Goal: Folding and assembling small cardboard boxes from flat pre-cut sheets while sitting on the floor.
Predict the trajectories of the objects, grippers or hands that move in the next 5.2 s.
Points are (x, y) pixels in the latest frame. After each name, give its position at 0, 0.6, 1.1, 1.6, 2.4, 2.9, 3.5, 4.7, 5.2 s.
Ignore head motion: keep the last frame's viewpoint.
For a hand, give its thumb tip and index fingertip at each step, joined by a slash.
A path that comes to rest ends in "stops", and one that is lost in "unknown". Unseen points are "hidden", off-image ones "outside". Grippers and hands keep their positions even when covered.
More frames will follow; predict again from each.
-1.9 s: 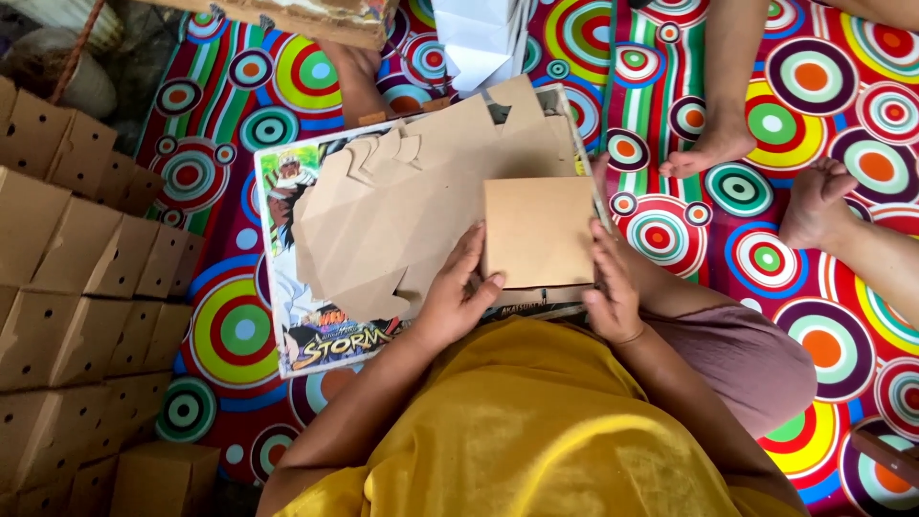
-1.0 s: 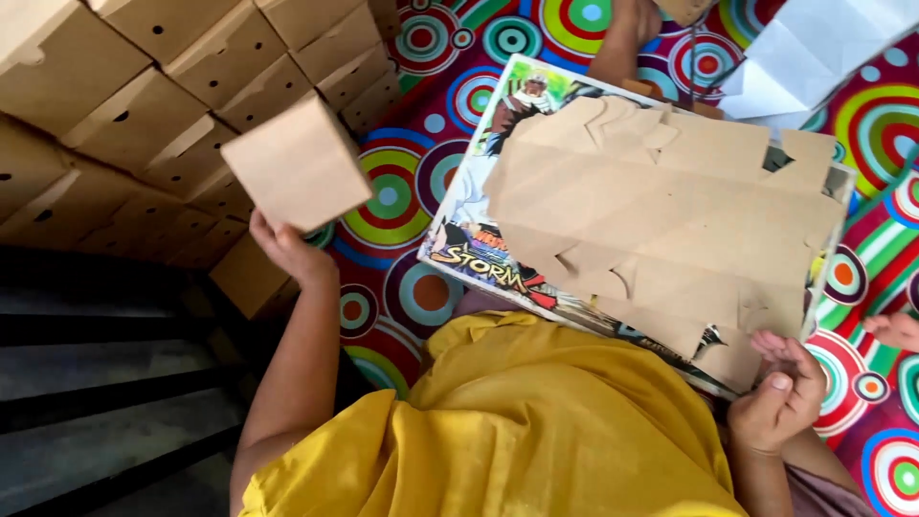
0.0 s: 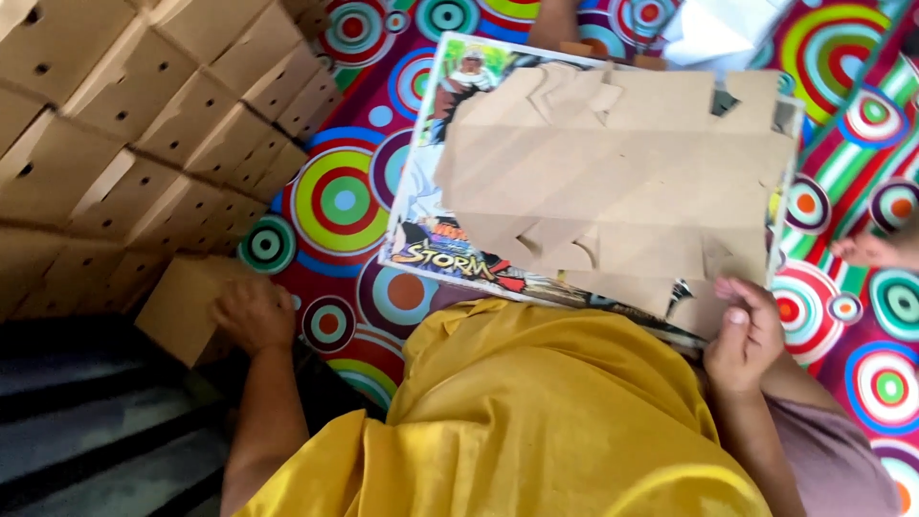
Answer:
assembled brown cardboard box: (194, 309) (268, 298) stops
pre-cut brown cardboard sheet: (610, 184) (659, 174) (641, 198) (659, 229) (635, 228) (633, 229) (636, 234) (677, 231) (715, 207)
left hand: (275, 294)/(257, 285) (313, 263)/(304, 250) (548, 252)/(554, 204) (604, 249)/(614, 246) (601, 245)/(605, 243) (615, 265)/(621, 265) (631, 293)/(641, 292) (639, 229)/(639, 221) (633, 213)/(644, 199)
right hand: (735, 309)/(736, 283) (688, 292)/(716, 264) (693, 280)/(687, 276) (821, 328)/(795, 292) (744, 324)/(740, 310) (696, 295)/(693, 296) (660, 297)/(660, 302) (659, 310)/(662, 298) (676, 312)/(698, 279)

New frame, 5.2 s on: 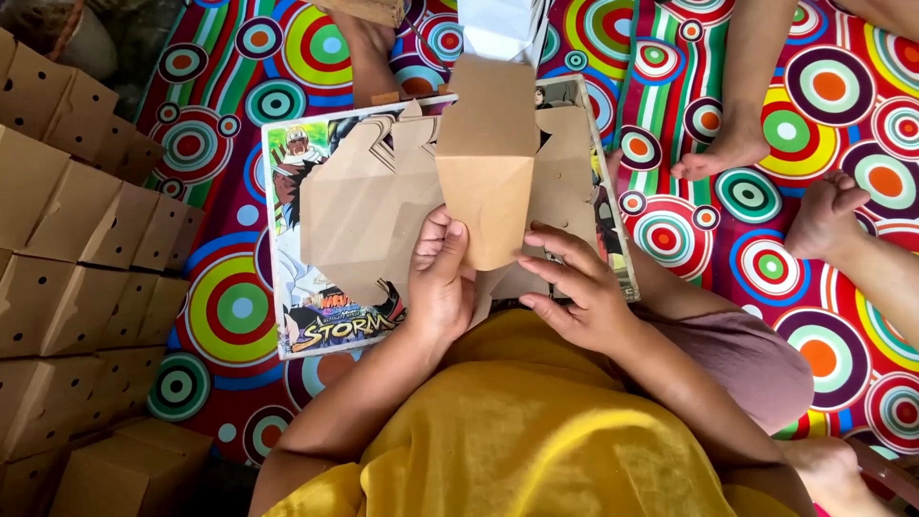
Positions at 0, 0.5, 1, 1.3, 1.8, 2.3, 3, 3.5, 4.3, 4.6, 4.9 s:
pre-cut brown cardboard sheet: (485, 201) (485, 227) (461, 219) (479, 230) (477, 234) (474, 236) (496, 236) (570, 274) (536, 286) (527, 275) (543, 277)
left hand: (458, 226)/(464, 209) (525, 278)/(532, 286) (430, 231)/(444, 215) (464, 250)/(474, 233) (476, 265)/(492, 259) (484, 263)/(503, 270) (538, 309)/(543, 260) (491, 347)/(504, 293) (445, 291)/(452, 250) (452, 296)/(464, 259) (478, 290)/(489, 238)
right hand: (525, 293)/(522, 258) (543, 272)/(564, 233) (526, 313)/(548, 256) (535, 290)/(554, 258) (541, 278)/(535, 280) (534, 282)/(531, 286) (556, 250)/(559, 236) (629, 200)/(628, 195) (619, 204)/(617, 203) (630, 204)/(626, 205) (670, 225)/(666, 227)

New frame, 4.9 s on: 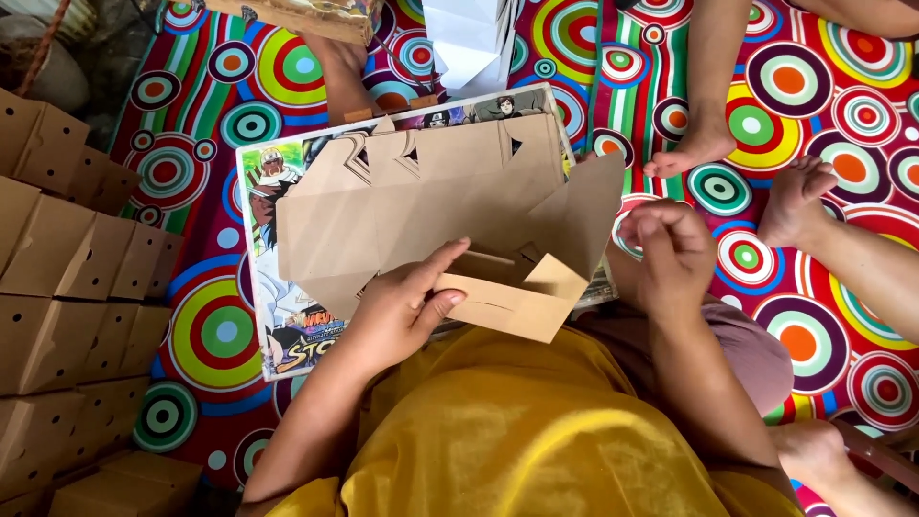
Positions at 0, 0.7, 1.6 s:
pre-cut brown cardboard sheet: (520, 280) (525, 298) (522, 299)
left hand: (457, 297)/(465, 245) (500, 347)/(484, 343) (489, 312)/(470, 320)
right hand: (644, 220)/(640, 222) (570, 295)/(559, 253) (562, 282)/(570, 272)

